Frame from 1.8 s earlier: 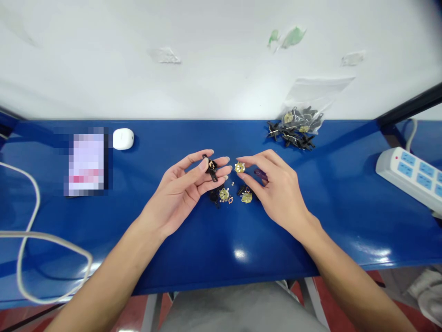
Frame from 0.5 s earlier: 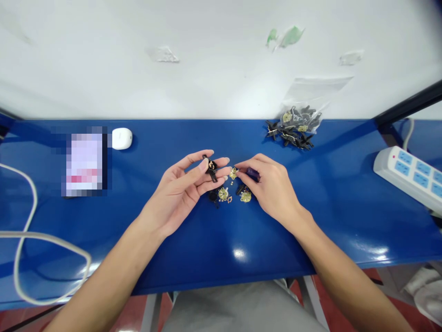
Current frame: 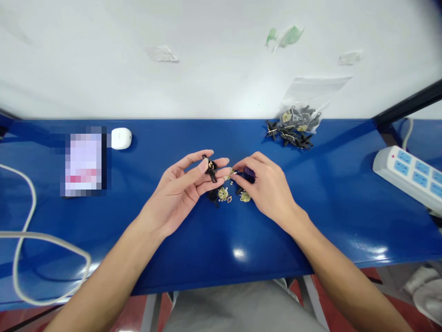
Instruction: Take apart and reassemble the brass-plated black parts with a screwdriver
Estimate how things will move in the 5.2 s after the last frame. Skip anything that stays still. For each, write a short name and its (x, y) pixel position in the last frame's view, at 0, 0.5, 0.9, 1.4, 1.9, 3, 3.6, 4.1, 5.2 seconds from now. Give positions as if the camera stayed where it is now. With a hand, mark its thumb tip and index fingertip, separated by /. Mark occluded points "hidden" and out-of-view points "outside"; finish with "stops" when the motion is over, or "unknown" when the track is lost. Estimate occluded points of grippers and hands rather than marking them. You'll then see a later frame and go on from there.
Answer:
black plastic housing with two tabs: (211, 168) (212, 169) (212, 169) (212, 169) (213, 170) (222, 178) (222, 180) (220, 177) (209, 168)
purple-handled screwdriver: (249, 175) (248, 174) (247, 175) (247, 175) (248, 176) (259, 181) (258, 182) (265, 172) (254, 177)
left hand: (211, 160)/(213, 154) (210, 161)/(214, 155) (211, 162)/(215, 155) (212, 162)/(215, 155) (213, 163)/(216, 156) (224, 174)/(233, 164) (226, 178)/(234, 165) (224, 173)/(230, 162) (209, 162)/(219, 154)

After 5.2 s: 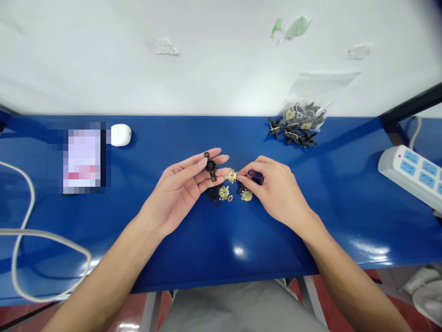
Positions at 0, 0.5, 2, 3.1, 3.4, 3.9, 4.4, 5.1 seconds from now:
black plastic housing with two tabs: (211, 166) (213, 168) (221, 174) (221, 179) (220, 182) (216, 173) (219, 172) (208, 165)
purple-handled screwdriver: (256, 176) (256, 176) (254, 183) (264, 182) (262, 182) (262, 183) (259, 184) (261, 176)
small black rotor insert: hidden hidden hidden (229, 175) (228, 176) (224, 169) (226, 171) (215, 164)
left hand: (210, 159)/(221, 151) (212, 161)/(223, 153) (223, 170)/(228, 160) (226, 173)/(229, 167) (228, 178)/(230, 175) (226, 171)/(224, 170) (231, 177)/(225, 170) (218, 167)/(215, 164)
right hand: (242, 175)/(237, 179) (240, 175)/(237, 178) (231, 177)/(227, 176) (239, 172)/(234, 174) (236, 174)/(232, 176) (235, 175)/(230, 170) (233, 178)/(228, 176) (242, 176)/(237, 175)

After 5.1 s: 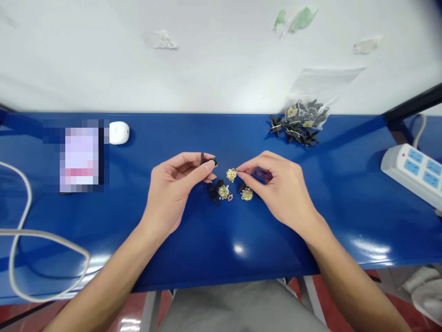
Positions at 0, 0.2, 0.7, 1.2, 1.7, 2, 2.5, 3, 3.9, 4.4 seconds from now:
black plastic housing with two tabs: (207, 163) (207, 163) (208, 163) (217, 170) (214, 168) (210, 165) stops
purple-handled screwdriver: (262, 175) (260, 176) (256, 179) (264, 178) (268, 176) (268, 171) (271, 170) (265, 172) stops
small black rotor insert: (215, 162) (215, 163) (216, 163) (224, 170) (238, 166) (244, 165) (246, 168) (243, 171) (241, 173) (240, 174)
left hand: (218, 165)/(215, 163) (218, 166)/(214, 165) (218, 166)/(216, 165) (228, 172)/(224, 169) (228, 171)/(225, 167) (222, 167)/(222, 164) stops
right hand: (242, 175)/(237, 174) (242, 176)/(236, 176) (240, 179)/(233, 179) (235, 177)/(229, 169) (239, 172)/(234, 167) (246, 169)/(241, 167) (248, 172)/(244, 166) (249, 173)/(240, 169) (245, 176)/(240, 172) (244, 176)/(239, 173)

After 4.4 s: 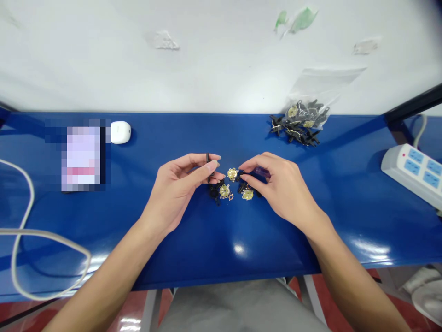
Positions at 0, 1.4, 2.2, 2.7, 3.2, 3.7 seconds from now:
black plastic housing with two tabs: (209, 163) (219, 170) (232, 161) (241, 161) (240, 163) (238, 166)
purple-handled screwdriver: (264, 173) (265, 178) (272, 171) (268, 165) (262, 167) (260, 169)
left hand: (222, 165)/(220, 162) (224, 166)/(223, 162) (224, 165)/(219, 159) (206, 150)/(202, 153) (202, 147)/(200, 153) (189, 140)/(212, 147)
right hand: (245, 175)/(239, 172) (234, 178)/(232, 166) (248, 162)/(245, 166) (253, 163)/(251, 168) (248, 164)/(241, 161) (246, 166)/(240, 163)

